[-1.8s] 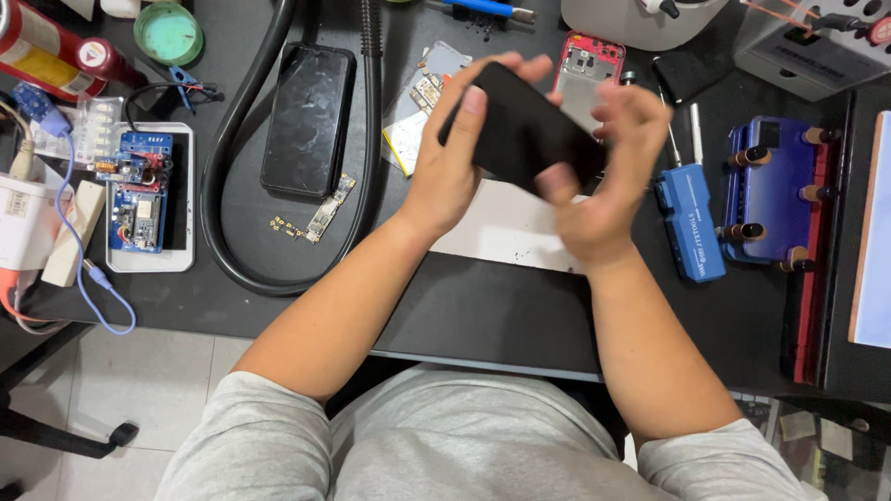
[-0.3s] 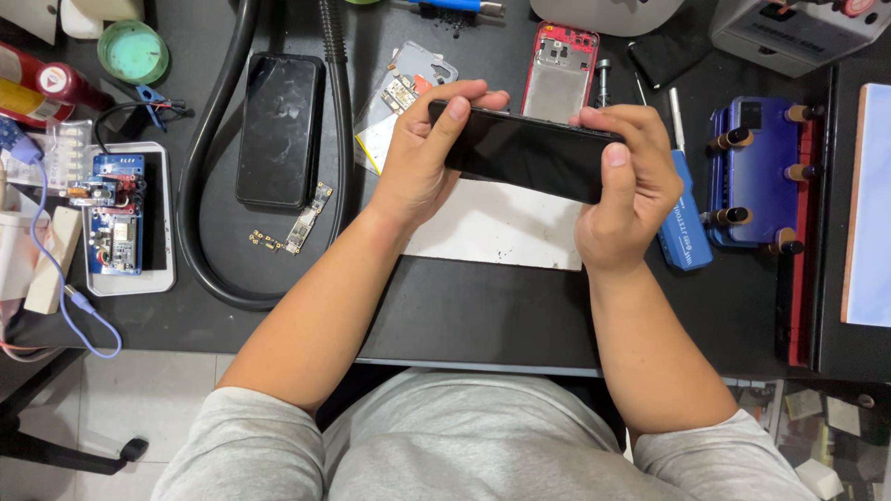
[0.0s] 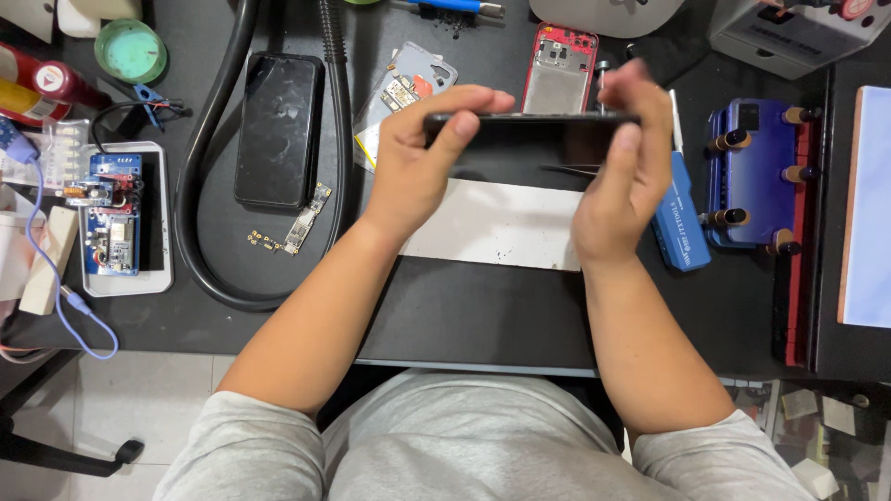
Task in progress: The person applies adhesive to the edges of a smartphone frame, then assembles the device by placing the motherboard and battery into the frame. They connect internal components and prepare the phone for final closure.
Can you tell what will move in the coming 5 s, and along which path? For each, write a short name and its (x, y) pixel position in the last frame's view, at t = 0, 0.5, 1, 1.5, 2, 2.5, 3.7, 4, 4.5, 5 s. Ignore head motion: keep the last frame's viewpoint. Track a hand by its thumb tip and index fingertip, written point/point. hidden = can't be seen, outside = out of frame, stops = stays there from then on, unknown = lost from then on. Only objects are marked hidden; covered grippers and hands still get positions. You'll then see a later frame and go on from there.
phone screen and frame assembly with orange flex cable: (532, 139) (545, 158) (540, 173) (530, 167) (528, 159) (557, 155) (573, 136) (578, 139) (578, 145) (556, 90)
left hand: (474, 122)/(492, 99) (553, 231)/(526, 91) (561, 242)/(548, 123) (563, 235)/(527, 124) (560, 228)/(512, 130) (551, 238)/(514, 145) (510, 154)/(494, 60) (513, 159)/(504, 60) (499, 155)/(536, 93) (527, 173)/(583, 149)
right hand: (615, 131)/(623, 85) (575, 106)/(574, 72) (565, 113)/(553, 85) (554, 118)/(546, 91) (564, 117)/(552, 95) (631, 112)/(618, 85) (647, 127)/(652, 104) (655, 135)/(682, 91) (662, 130)/(652, 106) (590, 110)/(573, 106)

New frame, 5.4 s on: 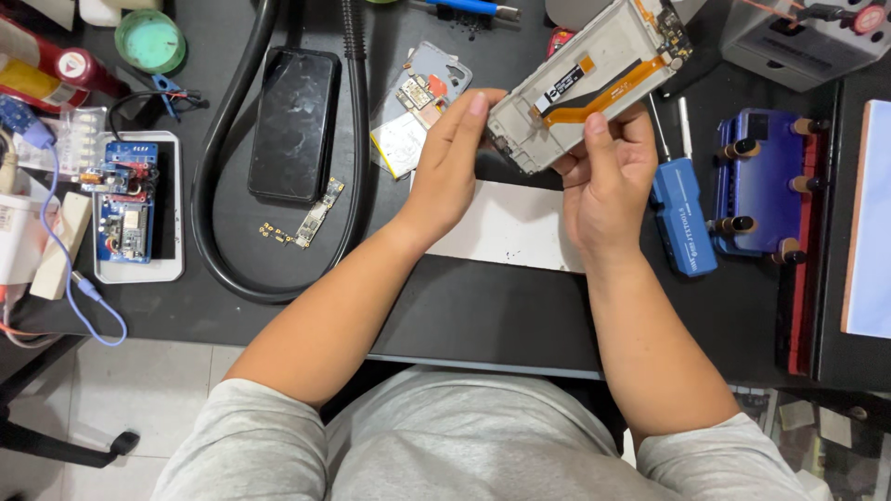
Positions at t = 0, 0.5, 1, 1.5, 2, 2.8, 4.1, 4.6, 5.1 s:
phone screen and frame assembly with orange flex cable: (588, 84) (574, 88) (564, 104) (544, 140) (518, 190) (491, 215) (494, 208) stops
phone motherboard: (422, 100) (422, 100) (422, 100) (422, 100) hidden hidden (422, 80) (427, 80) (445, 62)
left hand: (482, 98)/(519, 103) (500, 113)/(518, 99) (497, 111)/(512, 101) (497, 112)/(505, 114) (454, 67)/(460, 30) (494, 96)/(491, 63) (450, 139)/(440, 115) (447, 125)/(436, 115) (427, 85)/(423, 67)
right hand: (598, 116)/(598, 90) (579, 119)/(582, 91) (622, 117)/(638, 82) (530, 171)/(572, 96) (520, 234)/(518, 155) (509, 249)/(504, 178) (537, 219)/(550, 147) (516, 197)/(523, 143) (441, 110)/(443, 59)

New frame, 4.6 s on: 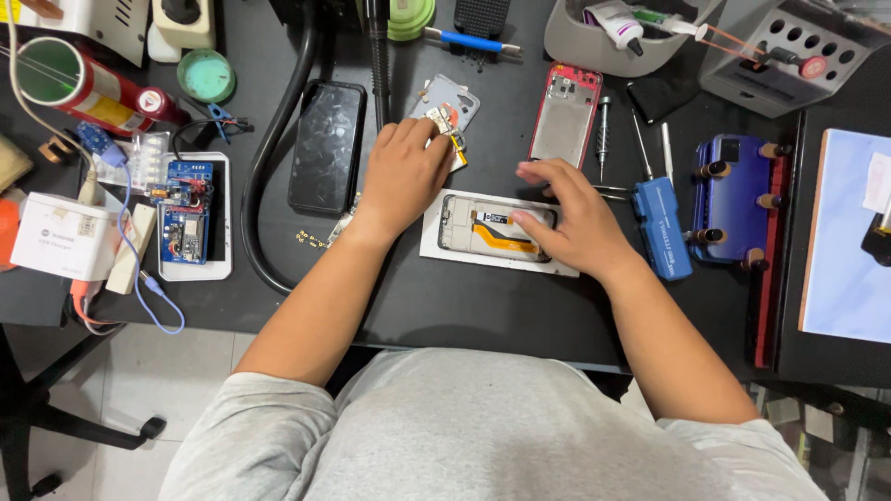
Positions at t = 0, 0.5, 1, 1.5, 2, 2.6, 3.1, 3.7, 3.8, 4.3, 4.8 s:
phone motherboard: (440, 121) (456, 111) (492, 118) (485, 131) (431, 117) (430, 105) (482, 93) (491, 117) (480, 107) (409, 71) (422, 72)
left hand: (456, 151)/(447, 142) (439, 120)/(436, 105) (480, 121)/(477, 90) (477, 125)/(457, 103) (438, 104)/(456, 96) (438, 96)/(446, 91) (488, 96)/(486, 65) (489, 126)/(490, 96) (479, 118)/(478, 85) (401, 78)/(391, 46) (420, 86)/(405, 41)
right hand: (516, 216)/(523, 170) (451, 140)/(454, 97) (488, 123)/(500, 86) (501, 145)/(512, 122) (490, 132)/(498, 101) (463, 92)/(465, 85) (528, 104)/(526, 89) (522, 121)/(528, 106) (528, 120)/(531, 109) stops

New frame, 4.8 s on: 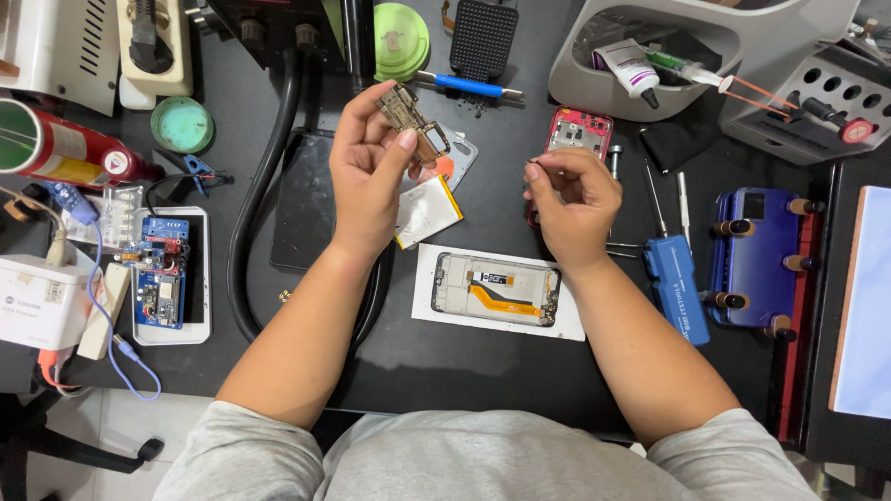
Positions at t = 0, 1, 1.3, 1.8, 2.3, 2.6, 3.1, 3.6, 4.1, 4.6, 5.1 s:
phone motherboard: (412, 122) (487, 168) (497, 177) (492, 172) (489, 169) (490, 158) (489, 172) (489, 171) (488, 169) (498, 175) (498, 176)
tiny black camera module: (530, 161) (515, 174) (510, 183) (507, 183) (518, 179) (522, 175) (517, 177) (512, 179) (514, 173) hidden hidden
left hand: (410, 138)/(393, 89) (479, 178)/(479, 148) (490, 188)/(492, 160) (484, 180)/(485, 148) (479, 181)/(461, 132) (483, 201)/(483, 146) (476, 172)/(477, 177) (478, 171)/(483, 169) (477, 168)/(483, 164) (485, 177)/(491, 167) (486, 178)/(490, 169)
right hand: (529, 167)/(537, 159) (516, 175)/(523, 167) (506, 184)/(514, 176) (514, 178)/(521, 175) (518, 176)/(528, 173) (520, 174)/(530, 171) (515, 176)/(525, 170) (510, 179)/(520, 172) (515, 172)/(519, 165) (507, 179)/(527, 149) (505, 179)/(526, 156)

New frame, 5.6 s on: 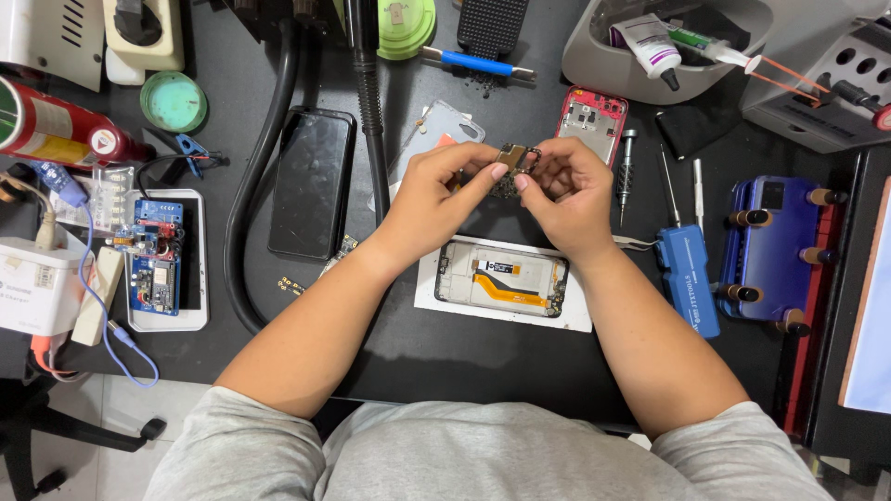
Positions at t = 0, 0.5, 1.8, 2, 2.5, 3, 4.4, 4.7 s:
phone motherboard: (511, 170) (508, 174) (514, 178) (514, 178) (517, 180) (517, 183) (414, 106) (477, 149)
left hand: (501, 171)/(505, 157) (486, 155)/(504, 170) (505, 180)/(513, 177) (504, 181)/(519, 172) (505, 185)/(521, 173) (502, 185)/(510, 180) (391, 76)/(403, 55) (483, 144)/(476, 95)
right hand: (512, 172)/(528, 149) (514, 176)/(529, 147) (511, 183)/(524, 152) (511, 183)/(522, 166) (509, 190)/(515, 181) (504, 189)/(503, 178) (426, 115)/(424, 112) (524, 155)/(518, 145)

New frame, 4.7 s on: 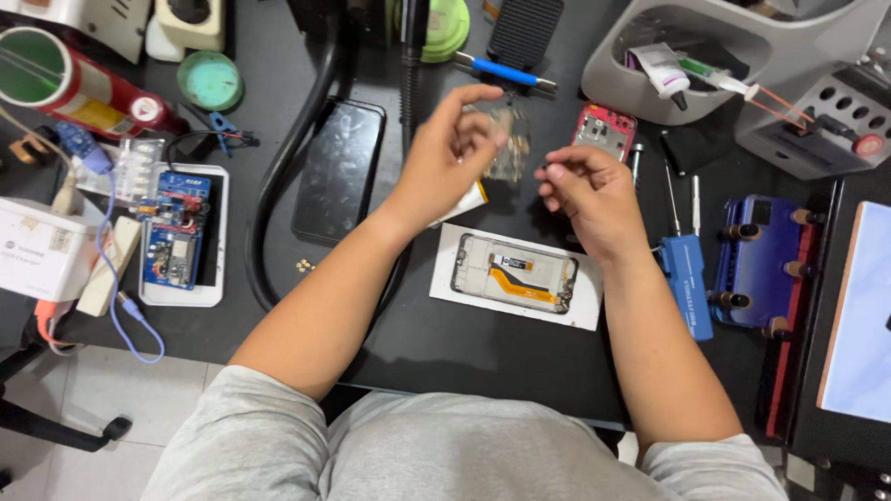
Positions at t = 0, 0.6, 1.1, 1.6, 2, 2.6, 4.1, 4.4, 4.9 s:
phone motherboard: (501, 143) (513, 181) (521, 181) (524, 178) (525, 182) (525, 180) (522, 179) stops
left hand: (508, 139)/(505, 93) (522, 177)/(525, 173) (525, 192)/(530, 171) (525, 191)/(527, 149) (527, 195)/(529, 156) (525, 191)/(526, 152) (520, 184)/(522, 151) (519, 183)/(522, 152) (520, 176)/(526, 156)
right hand: (543, 154)/(538, 144) (534, 180)/(533, 170) (538, 184)/(543, 174) (548, 172)/(552, 167) (543, 169)/(555, 161) (544, 166)/(555, 144) (545, 169)/(555, 160) (541, 172)/(549, 167) (535, 177)/(545, 171)

